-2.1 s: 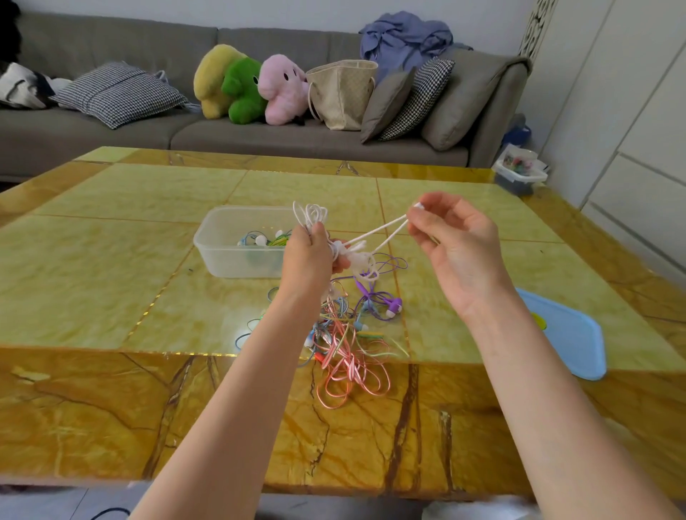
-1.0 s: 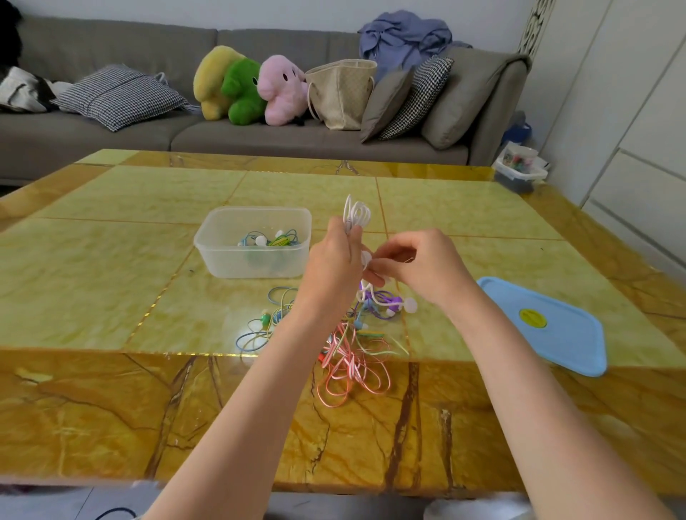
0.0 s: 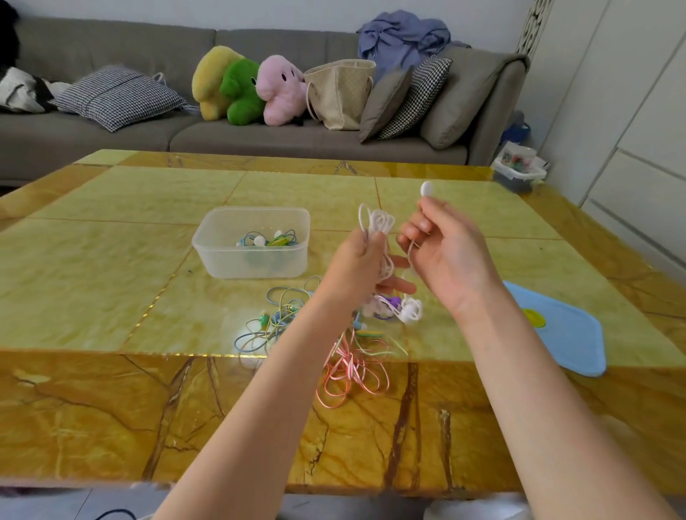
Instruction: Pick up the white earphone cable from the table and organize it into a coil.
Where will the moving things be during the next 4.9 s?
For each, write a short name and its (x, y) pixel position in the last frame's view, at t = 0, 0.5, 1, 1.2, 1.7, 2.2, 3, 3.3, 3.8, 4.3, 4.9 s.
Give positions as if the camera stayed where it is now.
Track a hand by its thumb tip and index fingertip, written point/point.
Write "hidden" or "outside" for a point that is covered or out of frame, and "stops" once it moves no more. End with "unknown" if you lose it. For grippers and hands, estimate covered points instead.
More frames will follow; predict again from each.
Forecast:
white earphone cable coil: (378, 236) (363, 230) (362, 230) (368, 252) (358, 252) (349, 244) (360, 279) (364, 288) (373, 283) (359, 243) (351, 234)
small white earbud bundle: (403, 310) (369, 309) stops
left hand: (380, 232)/(386, 250) (361, 228)/(370, 245) (363, 232)/(371, 250) (377, 253)/(383, 272) (364, 256)/(369, 270) (342, 233)/(355, 255) (364, 264)/(361, 301) (376, 274)/(368, 312) (388, 273)/(374, 298) (352, 242)/(361, 263) (341, 225)/(359, 245)
right hand: (417, 198)/(427, 207) (431, 215)/(441, 220) (401, 209)/(391, 206) (369, 232)/(356, 229) (370, 240)/(345, 235) (356, 238)/(345, 219) (365, 264)/(352, 238) (369, 272)/(351, 251) (367, 265)/(361, 255) (361, 251)/(360, 240) (350, 238)/(351, 236)

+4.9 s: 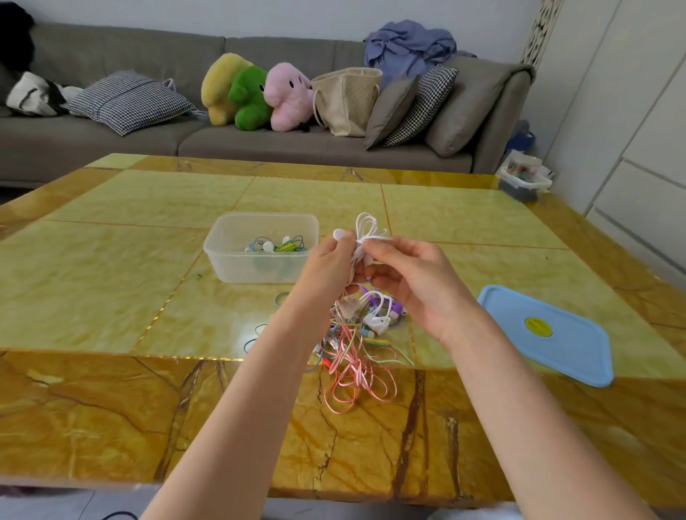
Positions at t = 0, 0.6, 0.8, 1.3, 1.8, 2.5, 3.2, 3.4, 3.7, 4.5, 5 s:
white earphone cable coil: (362, 242) (377, 252) (377, 253) (381, 253) (382, 237) (377, 233) (379, 235) (370, 240) (371, 230) (411, 276) (406, 284)
left hand: (352, 233)/(370, 253) (370, 238)/(371, 242) (366, 238)/(367, 239) (383, 251)/(381, 246) (382, 248)/(382, 235) (368, 239)/(375, 229) (378, 246)/(381, 243) (366, 239)/(376, 248) (363, 238)/(376, 243) (397, 278)/(409, 289) (394, 273)/(410, 293)
right hand: (362, 246)/(362, 244) (376, 247)/(380, 248) (375, 248)/(383, 248) (387, 248)/(383, 248) (380, 247)/(379, 239) (372, 241)/(372, 238) (382, 231)/(385, 232) (376, 236)/(378, 232) (377, 251)/(384, 242) (400, 247)/(402, 244) (389, 268)/(386, 264)

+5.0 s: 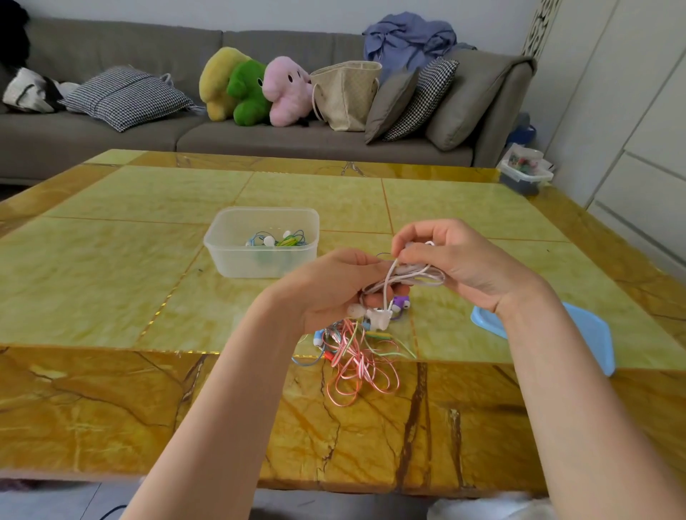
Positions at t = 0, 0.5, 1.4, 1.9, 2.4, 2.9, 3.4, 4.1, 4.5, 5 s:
white earphone cable coil: (408, 276) (419, 303) (376, 230) (352, 222) (358, 269) (377, 284) (383, 250) (377, 220) (366, 219) (362, 232)
left hand: (396, 266)/(412, 285) (414, 307)/(409, 319) (379, 243)/(385, 239) (360, 229)/(368, 247) (360, 272)/(371, 297) (368, 279)/(368, 299) (373, 268)/(376, 251) (371, 232)/(378, 227) (366, 230)/(364, 226) (372, 244)/(374, 237)
right hand: (391, 261)/(389, 256) (401, 269)/(398, 268) (382, 245)/(383, 237) (367, 249)/(367, 241) (353, 260)/(351, 250) (369, 265)/(367, 262) (386, 248)/(379, 242) (380, 238)/(373, 228) (378, 231)/(369, 225) (373, 242)/(373, 234)

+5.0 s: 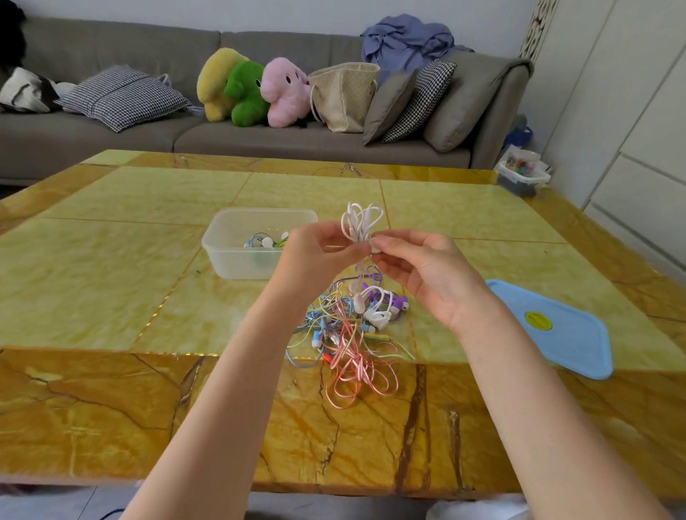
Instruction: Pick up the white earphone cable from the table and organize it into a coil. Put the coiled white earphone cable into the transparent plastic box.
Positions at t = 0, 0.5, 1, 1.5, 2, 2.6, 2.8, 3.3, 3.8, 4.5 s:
white earphone cable coil: (361, 234) (359, 236) (359, 234) (358, 242) (322, 237) (250, 198) (251, 214) (253, 255) stops
small white earbud bundle: (377, 309) (377, 309) (377, 309) (377, 309) (377, 309) (377, 309) (377, 309) (377, 309) (391, 299) (431, 282)
left hand: (371, 246)/(373, 238) (368, 247)/(374, 242) (371, 245)/(375, 241) (372, 260)/(374, 251) (333, 244)/(340, 248) (231, 251)/(248, 236) (238, 252)/(256, 239) (363, 302)/(366, 288) (337, 314)/(346, 305) (349, 293)/(355, 293)
right hand: (372, 243)/(372, 236) (369, 244)/(370, 236) (367, 244)/(377, 225) (369, 253)/(380, 229) (334, 269)/(339, 247) (270, 204)/(267, 198) (297, 215)/(278, 215) (385, 285)/(382, 286) (417, 281)/(399, 293) (440, 286)/(431, 290)

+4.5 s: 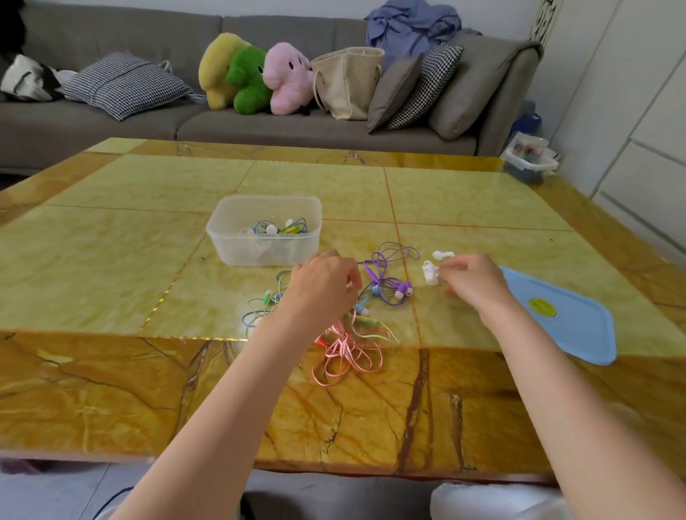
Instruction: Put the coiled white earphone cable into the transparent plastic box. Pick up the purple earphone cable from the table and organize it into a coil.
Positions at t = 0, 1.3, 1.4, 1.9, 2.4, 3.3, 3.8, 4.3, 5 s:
purple earphone cable: (386, 274) (365, 246) (360, 246) (367, 231) (367, 238) (399, 271) (374, 273) (355, 239) (356, 223)
tangle of pink, blue and green earphones: (334, 325) (299, 322) stops
left hand: (352, 279)/(359, 279) (341, 219)/(345, 221) (328, 212)/(332, 214) (335, 223)/(336, 231) (304, 198)/(323, 215) (360, 249)/(368, 246) (358, 233)/(371, 238) (319, 204)/(325, 206) (293, 185)/(314, 217)
right hand: (444, 273)/(435, 277) (383, 218)/(376, 209) (369, 229)/(372, 213) (420, 196)/(391, 212) (440, 176)/(411, 241) (444, 188)/(439, 198) (370, 243)/(381, 240) (414, 210)/(403, 216) (430, 193)/(423, 184)

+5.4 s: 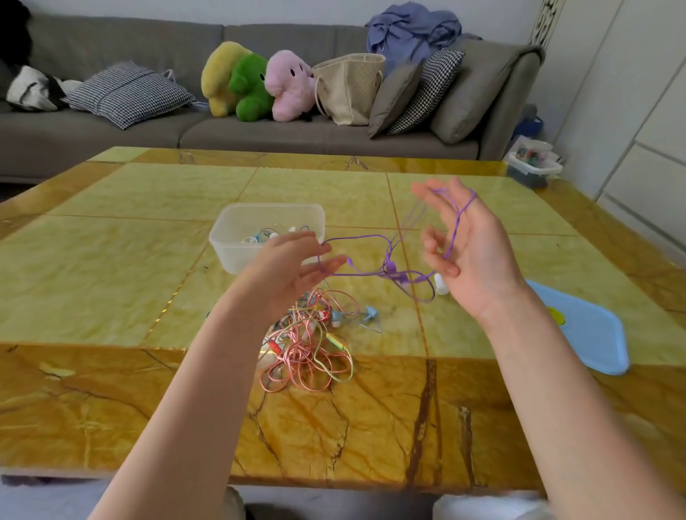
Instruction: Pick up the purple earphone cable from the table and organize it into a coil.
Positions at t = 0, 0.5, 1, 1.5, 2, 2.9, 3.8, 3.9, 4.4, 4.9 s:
purple earphone cable: (392, 264) (409, 268) (410, 268) (407, 255) (417, 258) (371, 270) (370, 246) (371, 244) (377, 234) (382, 246)
left hand: (324, 247)/(322, 235) (379, 278)/(381, 282) (393, 266)/(371, 199) (312, 260)/(294, 222) (421, 287)/(431, 280) (357, 263)/(371, 253) (326, 228)/(339, 226) (329, 225)/(335, 224) (316, 182)/(329, 225) (357, 257)/(328, 259)
right hand: (445, 184)/(420, 189) (444, 174)/(377, 203) (460, 179)/(406, 199) (448, 221)/(442, 179) (420, 216)/(406, 173) (407, 250)/(390, 229) (451, 210)/(436, 224) (464, 190)/(450, 212) (456, 172)/(410, 211) (478, 161)/(427, 178)

